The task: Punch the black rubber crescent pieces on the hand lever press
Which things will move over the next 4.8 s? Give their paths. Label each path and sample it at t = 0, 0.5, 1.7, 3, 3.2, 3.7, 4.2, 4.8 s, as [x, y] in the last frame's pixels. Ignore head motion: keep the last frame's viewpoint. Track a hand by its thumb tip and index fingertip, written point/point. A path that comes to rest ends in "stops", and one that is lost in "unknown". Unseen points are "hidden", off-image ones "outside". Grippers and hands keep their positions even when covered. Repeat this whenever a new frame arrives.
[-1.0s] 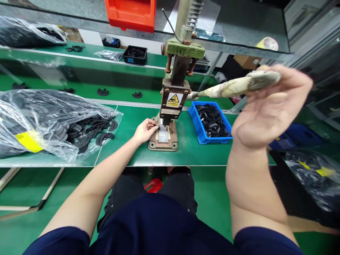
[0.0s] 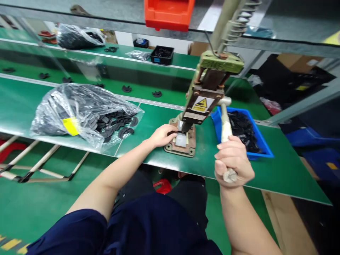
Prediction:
black rubber crescent: [126, 131] [125, 130] [179, 131] stops
black rubber crescent: hidden hidden hidden [128, 129] [129, 132] [165, 130] [174, 129] [174, 129]
left hand: [175, 135]/[178, 132] [125, 132]/[121, 129] [184, 132]/[178, 130] [128, 133]/[130, 128] [132, 135]/[128, 133] [170, 132]/[165, 130] [179, 129]/[173, 130] [180, 130]/[169, 130]

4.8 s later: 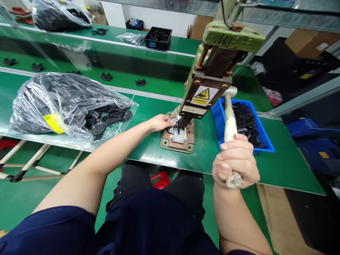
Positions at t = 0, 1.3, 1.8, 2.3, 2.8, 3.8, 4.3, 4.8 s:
tape-wrapped press lever: [231, 129] outside stops
black rubber crescent: [179, 128] [176, 153] [171, 162] [171, 165] [165, 99] hidden hidden hidden
black rubber crescent: [172, 124] [164, 156] [172, 153] [173, 153] [160, 96] hidden hidden hidden
small black connector strip: hidden hidden hidden hidden hidden hidden [249, 135] [176, 174]
left hand: [178, 125]/[167, 125] [175, 153]/[161, 153] [173, 154]/[165, 154] [176, 157]/[169, 156] [164, 96]/[161, 100] [156, 137]/[152, 138] [153, 133]/[151, 139] [172, 177]/[174, 165]
right hand: [222, 162]/[220, 165] [173, 157]/[174, 153] [176, 164]/[175, 160] [178, 165]/[176, 161] [196, 166]/[195, 161] [231, 127]/[237, 126] [234, 129]/[234, 128] [179, 173]/[181, 168]

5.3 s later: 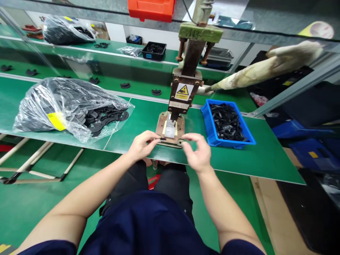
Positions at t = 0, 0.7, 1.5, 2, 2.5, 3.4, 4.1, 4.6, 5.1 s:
tape-wrapped press lever: [260, 72] [219, 107] [209, 118] [208, 117] stops
small black connector strip: [162, 139] [170, 125] [172, 123] [172, 123] [172, 123] hidden hidden hidden hidden
black rubber crescent: hidden hidden hidden [126, 114] [147, 116] [168, 121] stops
black rubber crescent: hidden hidden hidden hidden hidden hidden hidden [114, 108] [135, 115]
left hand: [159, 141]/[160, 139] [166, 125]/[171, 125] [131, 114]/[123, 113] [130, 118]/[125, 117] [153, 121]/[145, 120] [174, 123]/[167, 121] [131, 114]/[131, 112] [115, 111]/[116, 108] [135, 117]/[135, 116]
right hand: [185, 143]/[187, 135] [210, 124]/[216, 128] [194, 144]/[200, 150] [195, 141]/[200, 149] [196, 141]/[200, 148] stops

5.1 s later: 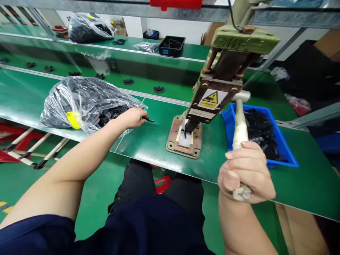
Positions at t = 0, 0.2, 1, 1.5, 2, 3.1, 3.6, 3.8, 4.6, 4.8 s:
tape-wrapped press lever: [240, 135] [241, 134] [240, 134] [239, 134] [239, 134] [328, 83] outside stops
small black connector strip: hidden hidden hidden hidden hidden hidden [183, 154] [187, 159] [181, 160] [186, 159]
black rubber crescent: [186, 131] [186, 131] [186, 131] [186, 131] [186, 131] [183, 131] [184, 156] [185, 159] [174, 166] [179, 167]
black rubber crescent: [147, 119] [163, 129] [166, 129] [178, 128] [179, 127] [177, 131] [175, 147] [175, 153] [180, 152] [183, 151]
left hand: [146, 121]/[147, 119] [163, 131]/[163, 129] [167, 130]/[166, 129] [181, 130]/[178, 131] [182, 128]/[178, 129] [182, 128]/[174, 131] [181, 148]/[172, 150] [185, 154]/[173, 155] [183, 155]/[169, 159] [184, 157]/[178, 155]
right hand: [227, 169]/[228, 175] [227, 169]/[228, 176] [228, 170]/[229, 176] [230, 170]/[231, 176] [230, 170]/[231, 176] outside [179, 154]/[183, 150] [181, 157]/[183, 156] [182, 165]/[181, 161] [186, 164]/[185, 158]

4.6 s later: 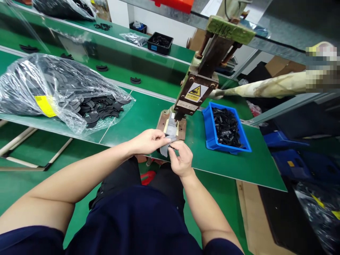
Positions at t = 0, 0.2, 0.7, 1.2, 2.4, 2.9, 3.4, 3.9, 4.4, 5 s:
tape-wrapped press lever: [279, 86] [279, 86] [279, 86] [279, 86] [279, 86] [279, 86] [279, 86] [279, 86] [279, 86] [225, 119]
black rubber crescent: [164, 150] [168, 151] [162, 99] hidden hidden hidden hidden hidden hidden hidden
black rubber crescent: [169, 139] [171, 139] [158, 96] hidden hidden hidden hidden hidden hidden hidden
small black connector strip: hidden hidden hidden hidden hidden hidden [223, 139] [184, 148] [175, 124] [176, 123]
left hand: [172, 141]/[159, 145] [173, 142]/[167, 142] [161, 97]/[159, 99] [163, 101]/[159, 105] [160, 112]/[156, 112] [160, 111]/[156, 112] [157, 118]/[153, 119] [170, 156]/[174, 150] [167, 124]/[168, 124] [170, 124]/[173, 125]
right hand: [170, 151]/[169, 147] [173, 150]/[173, 145] [188, 151]/[188, 147] [190, 152]/[187, 150] [235, 135]/[243, 134] [236, 131]/[243, 132] [215, 144]/[221, 137] [180, 155]/[182, 146] [278, 120]/[290, 93] [211, 146]/[214, 148]

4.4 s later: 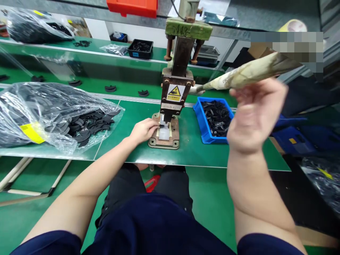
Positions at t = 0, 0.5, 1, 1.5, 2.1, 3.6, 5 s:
tape-wrapped press lever: [255, 71] [205, 113] [200, 116] [200, 116] [201, 117] [202, 119] [200, 116]
black rubber crescent: hidden hidden hidden hidden [120, 114] [161, 122] [160, 123]
left hand: [157, 127]/[159, 126] [160, 126]/[165, 126] [119, 114]/[116, 115] unknown
right hand: [248, 107]/[256, 78] [196, 143]/[199, 145] [192, 146]/[190, 149] [193, 146]/[191, 148] [191, 145]/[196, 151] [193, 148]/[196, 151] [191, 144]/[196, 151]

